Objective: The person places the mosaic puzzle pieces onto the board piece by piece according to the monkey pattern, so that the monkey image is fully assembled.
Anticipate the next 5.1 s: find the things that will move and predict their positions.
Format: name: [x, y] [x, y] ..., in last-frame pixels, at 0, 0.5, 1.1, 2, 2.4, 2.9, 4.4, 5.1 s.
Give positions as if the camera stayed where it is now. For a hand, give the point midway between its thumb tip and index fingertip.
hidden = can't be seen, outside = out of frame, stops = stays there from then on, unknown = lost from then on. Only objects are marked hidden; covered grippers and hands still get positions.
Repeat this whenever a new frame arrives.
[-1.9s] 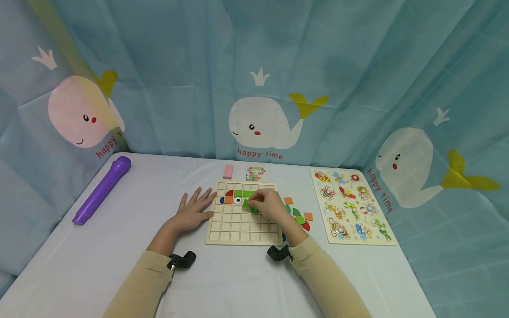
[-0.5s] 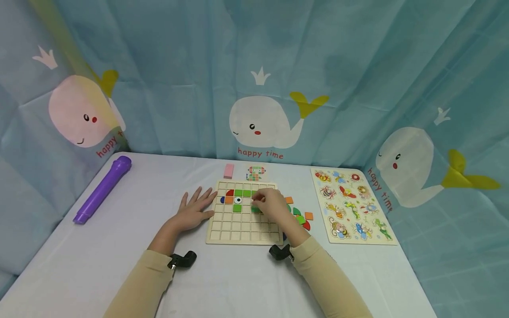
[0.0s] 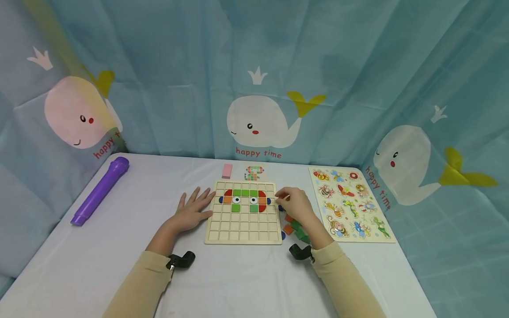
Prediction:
red quarter-circle tile: [305, 225] [305, 225] [305, 224] [285, 197] [258, 196] [239, 201] [227, 208] [227, 208]
right hand: [271, 200] [292, 210] [300, 226] [277, 201] [250, 201] [235, 203] [226, 207] [259, 197]

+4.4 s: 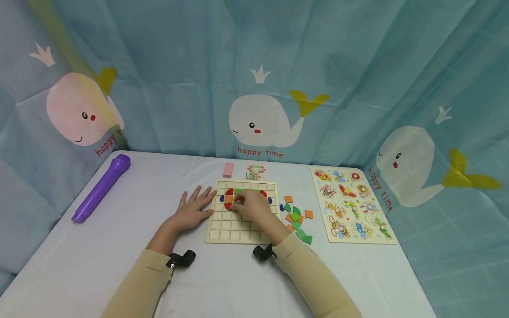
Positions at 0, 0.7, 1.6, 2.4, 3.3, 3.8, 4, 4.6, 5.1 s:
orange square tile: [289, 199] hidden [290, 200] [250, 210] [237, 215] stops
right hand: [227, 206] [260, 196] [284, 201] [244, 209] [233, 215] [250, 212] [254, 212] [276, 208] [298, 210]

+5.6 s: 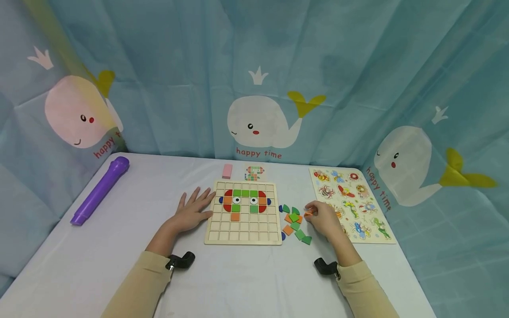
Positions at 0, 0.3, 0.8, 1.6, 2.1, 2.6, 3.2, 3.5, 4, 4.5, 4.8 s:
orange square tile: [308, 214] [296, 212] [271, 210] [244, 216] stops
orange square tile: [288, 219] [288, 219] hidden hidden hidden hidden [289, 215] [281, 211] [263, 215] [247, 222] [245, 225]
right hand: [300, 215] [291, 213] [265, 209] [238, 215] [247, 217] [275, 219] [283, 220] [274, 216] [258, 217] [242, 223] [238, 225]

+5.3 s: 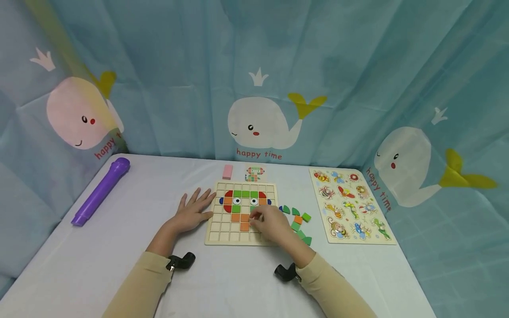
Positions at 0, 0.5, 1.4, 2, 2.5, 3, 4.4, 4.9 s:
orange square tile: [298, 220] hidden hidden [299, 220] [296, 217] [282, 218] [247, 233] [244, 236]
right hand: [244, 223] [258, 219] [287, 217] [293, 221] [291, 219] [277, 219] [242, 232] [239, 238]

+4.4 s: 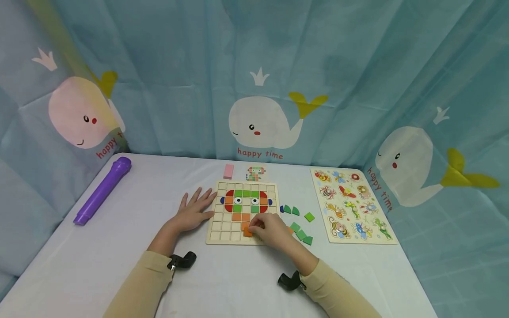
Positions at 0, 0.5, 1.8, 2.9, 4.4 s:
green square tile: [295, 227] [295, 227] hidden [295, 220] [256, 218]
right hand: [243, 232] [240, 237] [279, 226] [290, 223] [251, 219]

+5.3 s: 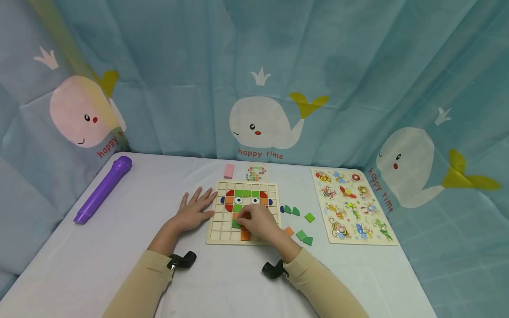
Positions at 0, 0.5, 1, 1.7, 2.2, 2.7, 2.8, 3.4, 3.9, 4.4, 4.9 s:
green square tile: [301, 235] [301, 235] [301, 235] hidden hidden [300, 233] [299, 231] [276, 223] [258, 221] [238, 228] [235, 235]
right hand: [231, 224] [232, 226] [243, 225] [269, 224] [288, 229] [292, 234] [291, 233] [271, 225] [252, 222] [235, 229] [229, 237]

